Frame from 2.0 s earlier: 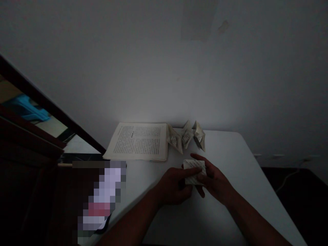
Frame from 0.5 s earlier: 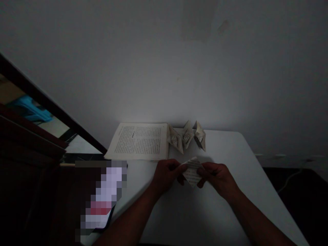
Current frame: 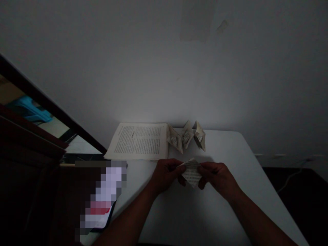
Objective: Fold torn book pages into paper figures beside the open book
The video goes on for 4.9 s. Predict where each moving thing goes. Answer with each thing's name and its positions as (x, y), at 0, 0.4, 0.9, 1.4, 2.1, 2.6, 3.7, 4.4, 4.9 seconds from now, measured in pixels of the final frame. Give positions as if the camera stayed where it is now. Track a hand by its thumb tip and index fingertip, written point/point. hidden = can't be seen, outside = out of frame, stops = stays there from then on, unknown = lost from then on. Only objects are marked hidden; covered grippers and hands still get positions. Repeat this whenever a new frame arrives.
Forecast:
folded printed paper boat: (192, 173) (192, 174) (189, 176) (192, 177) (192, 179) (193, 180) (191, 179) (187, 181) (191, 183)
left hand: (187, 168)/(188, 170) (188, 167)/(187, 174) (184, 172)/(180, 164) (191, 180)/(193, 169) (191, 183)/(193, 169) (189, 185)/(194, 173) (185, 186)/(192, 176) (182, 188)/(186, 176) (182, 193)/(191, 180)
right hand: (199, 170)/(191, 167) (198, 171)/(192, 171) (196, 175)/(196, 177) (197, 178)/(196, 174) (199, 178)/(195, 174) (197, 174)/(197, 176) (197, 176)/(193, 175) (191, 183)/(193, 183) (195, 182)/(195, 184)

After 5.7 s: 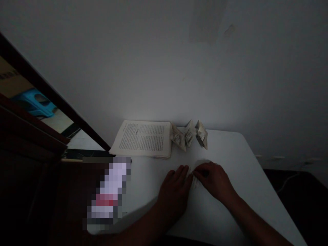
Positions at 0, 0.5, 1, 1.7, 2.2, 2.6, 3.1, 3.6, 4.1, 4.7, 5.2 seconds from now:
folded printed paper boat: (194, 180) (194, 180) (194, 180) (191, 180) (193, 178) (194, 180) (195, 181) (194, 180) (187, 182) (190, 183) (190, 183)
left hand: (184, 188)/(193, 176) (185, 188)/(193, 177) (185, 187)/(193, 177) (188, 198)/(194, 177) (188, 182)/(189, 170) (188, 185)/(194, 177) (186, 187)/(194, 177) (188, 186)/(193, 178) (183, 179)/(185, 178) (183, 184)/(188, 173) (183, 184)/(188, 173)
right hand: (195, 172)/(195, 174) (198, 178)/(199, 181) (194, 166)/(194, 168) (199, 187)/(194, 182) (207, 180)/(203, 181) (201, 181)/(203, 184) (197, 174)/(201, 177) (192, 166)/(193, 167) (197, 180)/(198, 183) (196, 184)/(198, 187) (192, 170)/(192, 172)

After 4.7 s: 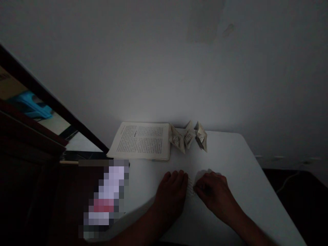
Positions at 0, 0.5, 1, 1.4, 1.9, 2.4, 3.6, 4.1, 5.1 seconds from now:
folded printed paper boat: (189, 187) (190, 187) (186, 188) (186, 188) (185, 188) (185, 187) (189, 178) (189, 181) (192, 166)
left hand: (182, 188)/(188, 176) (182, 188)/(188, 177) (181, 183)/(180, 179) (181, 185)/(180, 177) (180, 185)/(181, 177) (181, 185)/(182, 178) (191, 168)/(189, 172) (189, 169)/(188, 174) (188, 176)/(184, 163)
right hand: (196, 188)/(198, 191) (191, 173)/(192, 175) (192, 180)/(191, 179) (194, 193)/(195, 198) (191, 184)/(191, 187) (184, 171)/(184, 173) (193, 171)/(192, 176) (192, 171)/(194, 178) (200, 174)/(197, 165)

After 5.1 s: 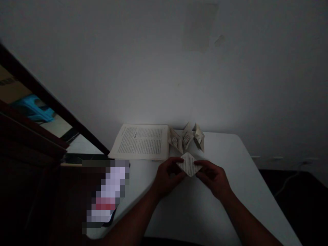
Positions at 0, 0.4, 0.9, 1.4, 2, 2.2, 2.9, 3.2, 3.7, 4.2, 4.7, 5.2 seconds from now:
left hand: (186, 175)/(182, 163) (184, 170)/(184, 168) (185, 172)/(182, 170) (182, 172)/(183, 172) (187, 177)/(189, 173) (188, 178)/(190, 176) (186, 173)/(184, 177) (183, 169)/(181, 166) (184, 172)/(180, 159) (180, 172)/(180, 166) (185, 173)/(186, 168) (187, 174)/(187, 175)
right hand: (197, 173)/(194, 165) (197, 172)/(194, 167) (193, 172)/(192, 170) (194, 172)/(191, 169) (195, 175)/(191, 173) (193, 178)/(191, 176) (193, 174)/(192, 174) (190, 174)/(192, 167) (193, 174)/(188, 168) (192, 173)/(189, 166) (196, 171)/(195, 168) (192, 172)/(191, 172)

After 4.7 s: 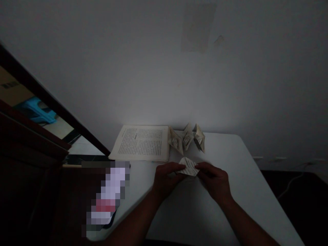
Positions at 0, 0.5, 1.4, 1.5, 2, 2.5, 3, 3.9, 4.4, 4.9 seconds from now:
folded printed paper boat: (188, 167) (188, 168) (188, 169) (188, 168) (188, 177) (189, 179) (188, 175) (190, 160) (188, 168) (187, 169)
left hand: (185, 174)/(186, 169) (187, 175)/(187, 176) (185, 173)/(185, 167) (185, 174)/(185, 166) (187, 171)/(187, 175) (186, 169)/(184, 177) (181, 165)/(179, 172) (169, 158)/(169, 162) (171, 166)/(171, 168) (171, 167)/(175, 166)
right hand: (196, 172)/(195, 169) (193, 173)/(191, 173) (194, 172)/(191, 169) (192, 174)/(190, 168) (191, 173)/(188, 174) (194, 169)/(197, 180) (197, 167)/(197, 175) (210, 160)/(209, 167) (202, 165)/(203, 168) (202, 167)/(199, 160)

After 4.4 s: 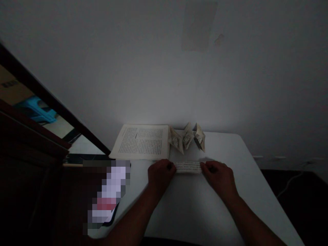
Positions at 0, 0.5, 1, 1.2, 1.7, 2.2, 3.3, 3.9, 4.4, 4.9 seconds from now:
folded printed paper boat: (188, 167) (187, 168) (188, 169) (188, 169) (194, 170) (194, 172) (194, 164) (192, 168) (191, 171) (190, 174)
left hand: (171, 165)/(171, 167) (171, 166)/(175, 165) (181, 175)/(183, 169) (185, 179)/(184, 170) (188, 175)/(187, 175) (190, 177)/(189, 176) (191, 164)/(187, 171) (190, 164)/(189, 170) (189, 162)/(188, 166) (187, 162)/(186, 165)
right hand: (202, 164)/(204, 167) (202, 166)/(200, 159) (199, 178)/(192, 168) (198, 176)/(192, 170) (196, 177)/(197, 177) (194, 176)/(199, 180) (195, 168)/(196, 171) (195, 171)/(196, 175) (194, 172)/(197, 177) (193, 175)/(196, 180)

